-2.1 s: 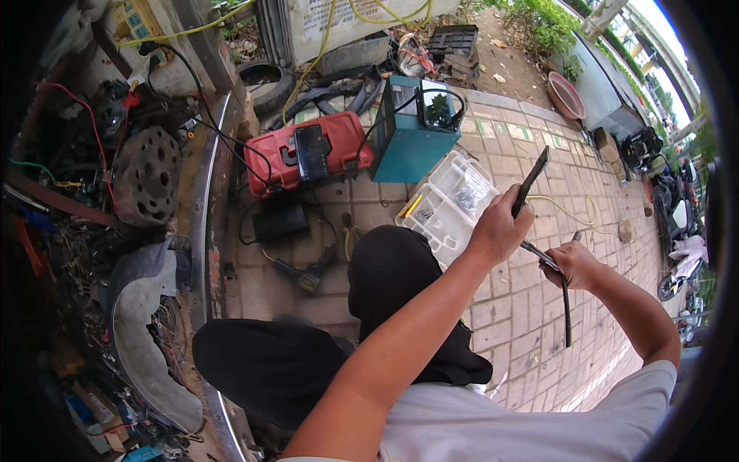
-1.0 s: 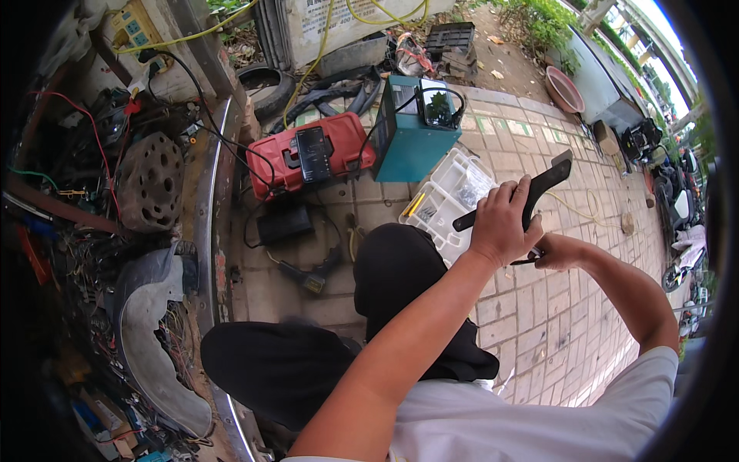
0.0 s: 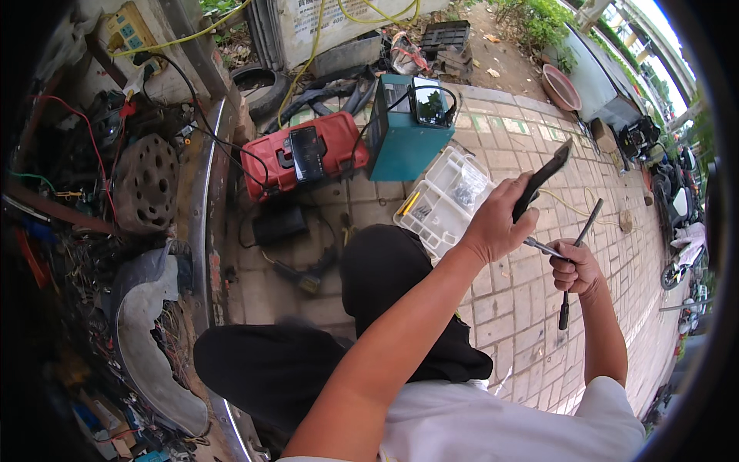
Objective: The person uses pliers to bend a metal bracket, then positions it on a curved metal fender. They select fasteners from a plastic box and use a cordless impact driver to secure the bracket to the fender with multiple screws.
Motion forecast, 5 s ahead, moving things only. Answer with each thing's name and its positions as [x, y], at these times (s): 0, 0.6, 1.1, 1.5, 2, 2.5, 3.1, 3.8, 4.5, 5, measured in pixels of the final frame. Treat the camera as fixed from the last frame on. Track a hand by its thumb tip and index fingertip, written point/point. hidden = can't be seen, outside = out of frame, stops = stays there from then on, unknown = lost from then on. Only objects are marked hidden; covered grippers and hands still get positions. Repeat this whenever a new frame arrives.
black metal bracket: [525, 199] [509, 187] [492, 202] [517, 181] [483, 207] [502, 192] [516, 182] [492, 205] [518, 192] [492, 183]
Y-shaped socket wrench: [569, 258] [567, 264] [543, 260] [569, 271] [548, 255] [554, 266] [562, 265] [555, 264] [565, 270] [535, 272]
left hand: [532, 211]/[527, 171] [509, 189]/[509, 172] [480, 171]/[498, 183] [510, 196]/[511, 166] [485, 180]/[490, 199] [505, 190]/[509, 182] [519, 203]/[514, 163] [497, 196]/[496, 201] [517, 203]/[519, 180] [487, 174]/[498, 175]
right hand: [564, 244]/[550, 254] [544, 261]/[534, 259] [521, 257]/[523, 234] [555, 256]/[540, 262] [530, 251]/[526, 236] [540, 264]/[539, 250] [550, 254]/[545, 257] [538, 260]/[538, 249] [553, 264]/[546, 260] [532, 261]/[524, 253]

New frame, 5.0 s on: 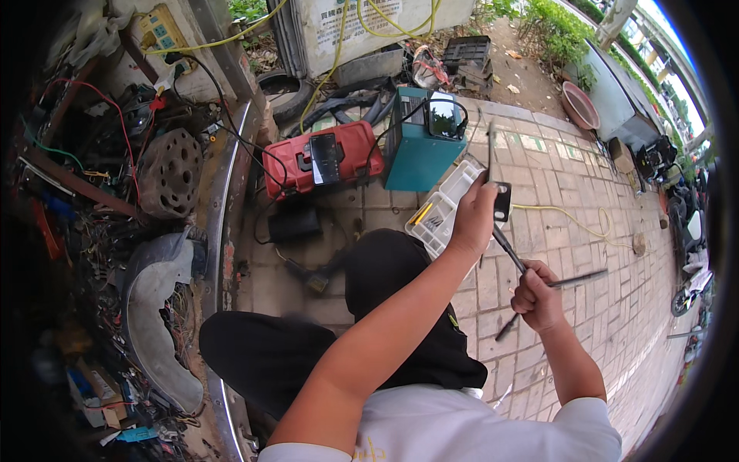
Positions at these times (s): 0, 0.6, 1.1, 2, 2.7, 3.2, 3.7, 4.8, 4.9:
black metal bracket: [494, 194] [522, 193] [498, 225] [514, 196] [511, 190] [496, 216] [500, 223] [509, 199] [510, 196]
Y-shaped socket wrench: [533, 284] [553, 284] [550, 277] [568, 287] [566, 284] [542, 288] [555, 282] [557, 287] [563, 283]
left hand: [490, 185]/[501, 186] [520, 212]/[524, 180] [499, 202]/[506, 218] [509, 211]/[511, 177] [507, 200]/[508, 170] [490, 194]/[502, 206] [505, 205]/[506, 222] [501, 195]/[516, 189] [505, 197]/[517, 184]
right hand: [531, 272]/[524, 264] [549, 275]/[539, 273] [535, 276]/[535, 263] [548, 275]/[533, 276] [553, 271]/[536, 271] [522, 284]/[526, 265] [538, 283]/[536, 272] [545, 276]/[531, 273] [550, 273]/[537, 272]

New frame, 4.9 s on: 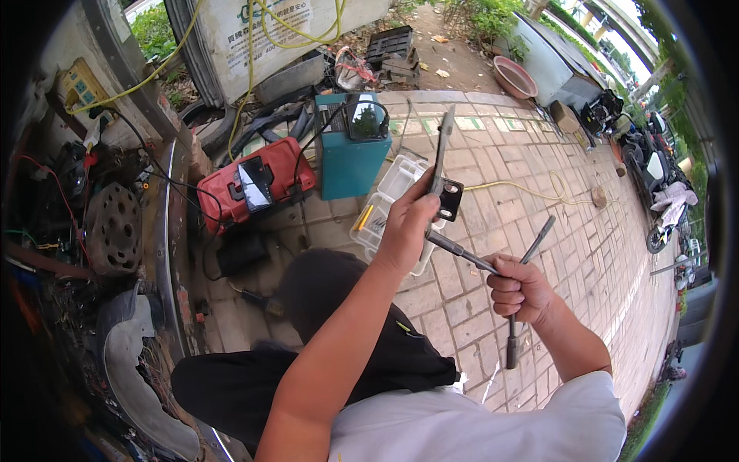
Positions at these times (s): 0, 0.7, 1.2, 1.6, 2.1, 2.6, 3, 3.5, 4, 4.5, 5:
black metal bracket: [439, 191] [438, 195] [434, 207] [429, 203] [428, 221] [436, 223] [427, 218] [420, 216] [424, 215] [433, 236] [453, 270]
Y-shaped socket wrench: [510, 274] [509, 281] [506, 270] [521, 266] [486, 336] [457, 342] stops
left hand: [432, 194]/[444, 175] [430, 195]/[444, 179] [418, 190]/[446, 193] [416, 190]/[436, 184] [413, 195]/[441, 194] [422, 204]/[453, 207] [412, 207]/[439, 209] [399, 203]/[432, 202] [406, 204]/[441, 202] [413, 211]/[444, 211] [452, 237]/[459, 251]
right hand: [499, 260]/[484, 262] [497, 269]/[483, 266] [489, 264]/[476, 257] [495, 271]/[488, 255] [481, 321]/[481, 331] [448, 245]/[460, 257] [426, 244]/[438, 242] [427, 251]/[422, 236] [435, 252]/[430, 237] [481, 243]/[485, 233] [464, 275]/[460, 272]

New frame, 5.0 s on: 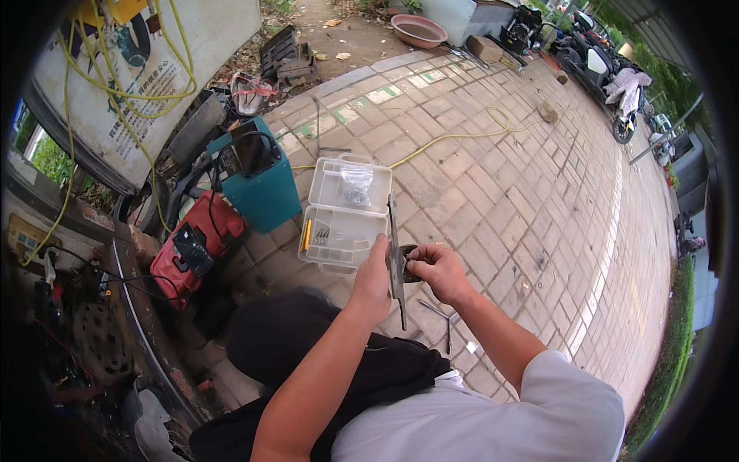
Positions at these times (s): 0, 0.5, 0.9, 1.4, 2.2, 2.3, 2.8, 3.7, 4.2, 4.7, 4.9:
black metal bracket: [398, 263] [421, 277] [414, 285] [414, 285] hidden hidden hidden hidden hidden hidden hidden
curved silver fender: [150, 425] [150, 425] [150, 425] [150, 425] [150, 425] [150, 425] [159, 445] [157, 436] [171, 428] stops
left hand: [378, 236]/[395, 243] [330, 233]/[342, 236] [344, 232]/[352, 237] [344, 241]/[353, 240] [227, 349]/[242, 347] [217, 387]/[208, 381] outside [167, 460]/[150, 458] [181, 455]/[164, 450] [179, 453]/[160, 445] [178, 451]/[158, 443]
right hand: [410, 266]/[406, 262] [427, 279]/[431, 278] [431, 282]/[429, 281] [425, 289]/[425, 284] [421, 277]/[421, 270] [409, 265]/[411, 259] [245, 222]/[240, 216] [200, 415]/[202, 411] [202, 428]/[205, 426] stops

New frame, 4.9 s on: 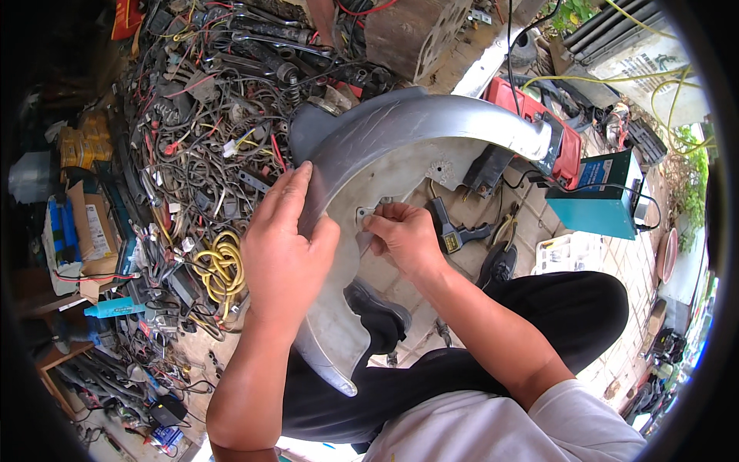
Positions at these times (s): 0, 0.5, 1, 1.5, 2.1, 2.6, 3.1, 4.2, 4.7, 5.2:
curved silver fender: [352, 179] [366, 179] [373, 170] [378, 167] [366, 166] [354, 161] [357, 167] [248, 138] [214, 64] [263, 81]
small metal mounting plate: [366, 215] [383, 215] [383, 210] [375, 206] [374, 203] [386, 206] hidden hidden hidden [349, 219]
tangle of loose wires: [227, 194] [227, 194] [227, 194] [227, 194] [227, 194] [227, 194] [227, 194] [227, 194] [266, 183] [290, 168]
left hand: [316, 215]/[304, 166] [335, 215]/[330, 163] [337, 202]/[346, 148] [353, 183]/[370, 128] [336, 194]/[327, 133] [307, 188]/[320, 132] [316, 191]/[319, 139] [263, 176]/[254, 162] [317, 204]/[299, 171] [340, 168]/[301, 132]
right hand: [365, 220]/[368, 220] [376, 218]/[378, 222] [376, 209]/[378, 214] [372, 196]/[369, 205] [368, 203]/[366, 212] [380, 208]/[385, 215] [464, 217]/[471, 210] [401, 128]/[408, 122] [453, 68]/[450, 57] [550, 114]/[548, 101]

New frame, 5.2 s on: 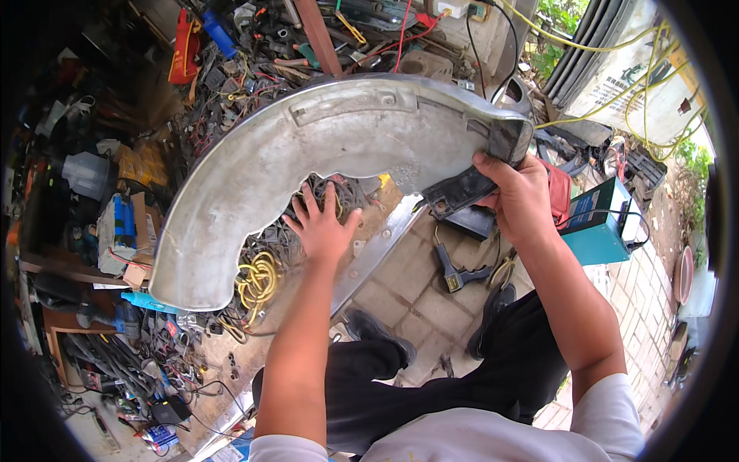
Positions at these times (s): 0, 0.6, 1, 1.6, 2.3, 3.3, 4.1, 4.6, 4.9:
curved silver fender: [303, 144] [332, 129] [338, 121] [343, 202] [316, 224] [307, 222] [319, 215] [292, 203] [292, 192]
tangle of loose wires: [318, 208] [336, 194] [314, 203] [261, 196] [261, 196] [261, 196] [261, 196] hidden hidden
left hand: [356, 213]/[327, 184] [308, 187]/[289, 173] [314, 236]/[307, 218] [365, 266]/[355, 248] [262, 243]/[262, 241] [259, 207]/[255, 200] [361, 293]/[350, 294] [342, 268]/[319, 250] [354, 263]/[336, 241]
right hand: [479, 153]/[480, 145] [520, 170]/[519, 158] [538, 176]/[539, 168] [472, 211]/[475, 199] [431, 209]/[435, 205] [412, 207]/[418, 203] [429, 208]/[435, 204] [425, 197]/[429, 198] [438, 191]/[443, 192]

